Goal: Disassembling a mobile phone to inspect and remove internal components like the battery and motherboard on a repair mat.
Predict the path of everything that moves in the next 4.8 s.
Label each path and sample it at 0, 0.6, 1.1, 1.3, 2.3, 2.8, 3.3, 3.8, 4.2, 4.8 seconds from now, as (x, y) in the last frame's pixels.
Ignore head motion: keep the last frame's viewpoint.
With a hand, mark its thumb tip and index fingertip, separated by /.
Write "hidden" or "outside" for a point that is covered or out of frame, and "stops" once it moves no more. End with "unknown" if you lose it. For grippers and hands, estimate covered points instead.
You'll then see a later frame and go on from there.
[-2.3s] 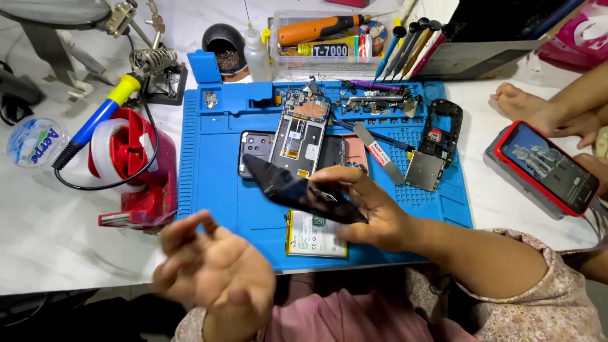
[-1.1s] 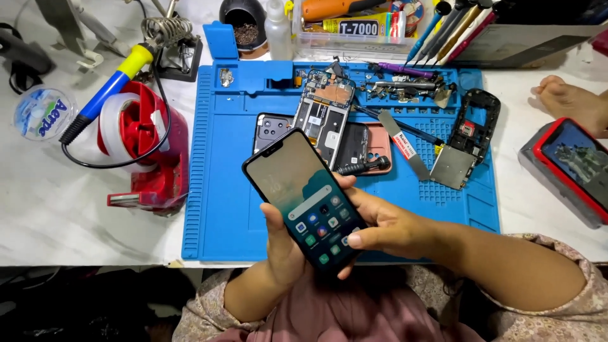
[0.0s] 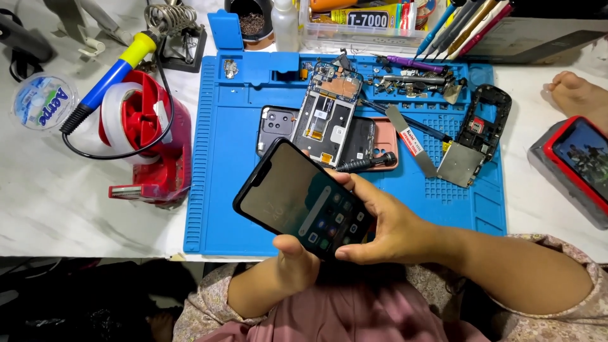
black smartphone with notched screen: (304, 201) (304, 203) (298, 201) (297, 202) (302, 202) (308, 204) (308, 212) (297, 211) (298, 207) (321, 170)
left hand: (278, 242)/(340, 179) (276, 245)/(331, 175) (255, 227)/(302, 157) (257, 231)/(319, 169) (272, 237)/(336, 179) (276, 239)/(338, 182) (264, 248)/(329, 186) (244, 247)/(315, 191) (256, 230)/(313, 176) (317, 213)/(314, 173)
right hand: (347, 259)/(321, 182) (349, 257)/(323, 182) (367, 229)/(327, 192) (355, 251)/(322, 186) (351, 263)/(328, 193) (350, 259)/(328, 180) (346, 262)/(328, 174) (346, 240)/(326, 181) (350, 227)/(320, 188) (365, 228)/(340, 174)

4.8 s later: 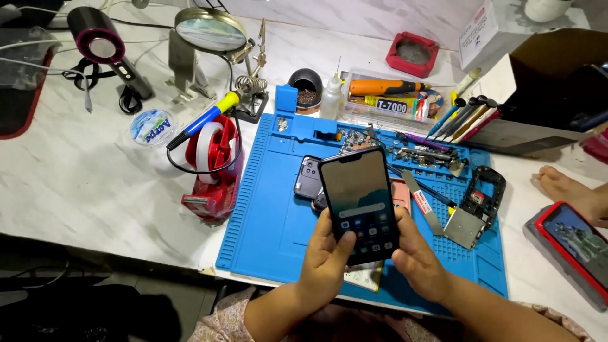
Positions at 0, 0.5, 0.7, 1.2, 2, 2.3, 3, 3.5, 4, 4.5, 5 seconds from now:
black smartphone with notched screen: (359, 205) (319, 227) (308, 216) (239, 234) (163, 238) (162, 237) (168, 234) (165, 233) (96, 203) (112, 188) (113, 183)
left hand: (353, 237)/(353, 207) (309, 229)/(331, 208) (295, 232)/(323, 203) (182, 265)/(249, 212) (175, 315)/(162, 220) (179, 311)/(169, 218) (191, 305)/(180, 215) (180, 309)/(179, 214) (102, 221)/(73, 201) (91, 194)/(84, 187) (63, 199)/(38, 185)
right hand: (392, 253)/(371, 213) (431, 258)/(391, 244) (436, 228)/(398, 221) (423, 217)/(389, 214) (401, 210)/(383, 209) (401, 210)/(382, 210) (402, 213)/(381, 212) (402, 214)/(381, 213) (403, 216)/(382, 215) (400, 215)/(382, 214) (405, 212)/(387, 211)

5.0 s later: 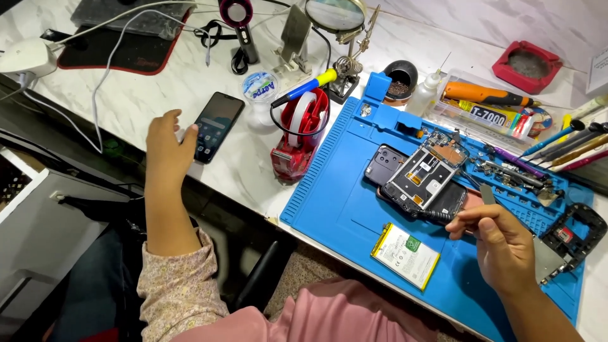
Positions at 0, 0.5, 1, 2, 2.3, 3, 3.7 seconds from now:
white phone battery with yellow edges: (406, 256) (406, 256) (402, 256) (409, 258) (409, 256) (407, 257) (426, 241)
left hand: (193, 130)/(180, 114) (337, 215)/(343, 204) (365, 224)/(371, 203) (188, 156)/(192, 144) (202, 157)/(207, 145) (241, 159)/(233, 136) (126, 182)/(116, 169)
right hand: (486, 223)/(465, 218) (452, 245)/(455, 238) (407, 283)/(410, 229) (419, 244)/(405, 233) (419, 242)/(407, 231) (418, 243)/(407, 231) (445, 223)/(442, 219)

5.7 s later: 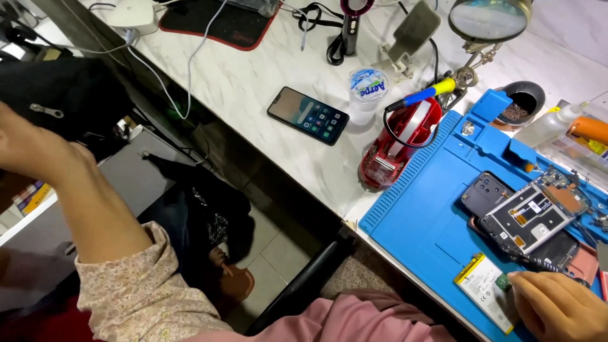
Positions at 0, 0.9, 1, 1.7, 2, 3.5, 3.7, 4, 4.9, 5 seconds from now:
white phone battery with yellow edges: (488, 293) (507, 299) stops
black zippered bag: (59, 103) (342, 254) (382, 314) (438, 301) (437, 302) (388, 292) (225, 177) (95, 159) hidden hidden
left hand: outside (299, 263)/(316, 217) (347, 303)/(381, 264) (397, 308)/(455, 283) (419, 336)/(443, 300) (284, 286)/(316, 270) (149, 231)/(147, 206) (65, 183)/(76, 164) (324, 267)/(302, 230) (393, 304)/(369, 288)
right hand: (521, 300)/(512, 283) outside outside outside (457, 315)/(452, 283) outside outside unknown

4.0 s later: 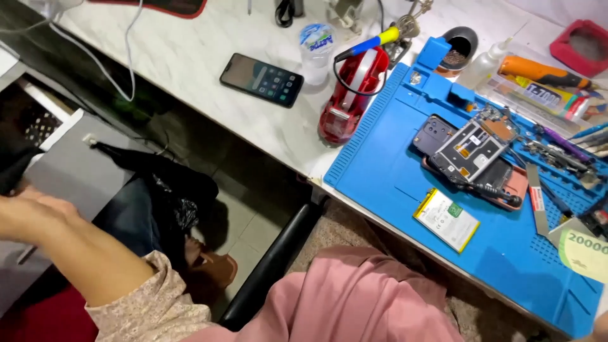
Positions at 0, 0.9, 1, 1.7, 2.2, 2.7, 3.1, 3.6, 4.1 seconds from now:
green 20000 banknote: (580, 245) outside outside (562, 154) (556, 157) (551, 185) (523, 198) (517, 192) (537, 132)
left hand: outside (276, 213)/(245, 177) (340, 229)/(310, 211) (513, 169)/(547, 160) (498, 186)/(552, 164) (493, 192)/(522, 178) (491, 189)/(509, 181) (506, 166)/(532, 155) (505, 139)/(530, 115)

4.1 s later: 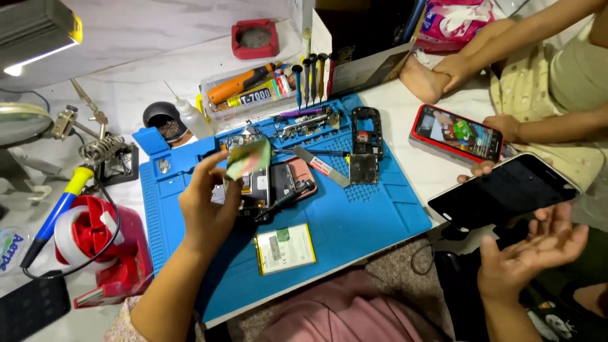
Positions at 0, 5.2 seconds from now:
green 20000 banknote: (249, 159) (183, 58)
white-edged smartphone with cracked screen: (503, 192) (452, 193)
left hand: (237, 180)/(227, 156) (177, 68)/(175, 72)
right hand: (491, 233)/(578, 225) (445, 232)/(502, 171)

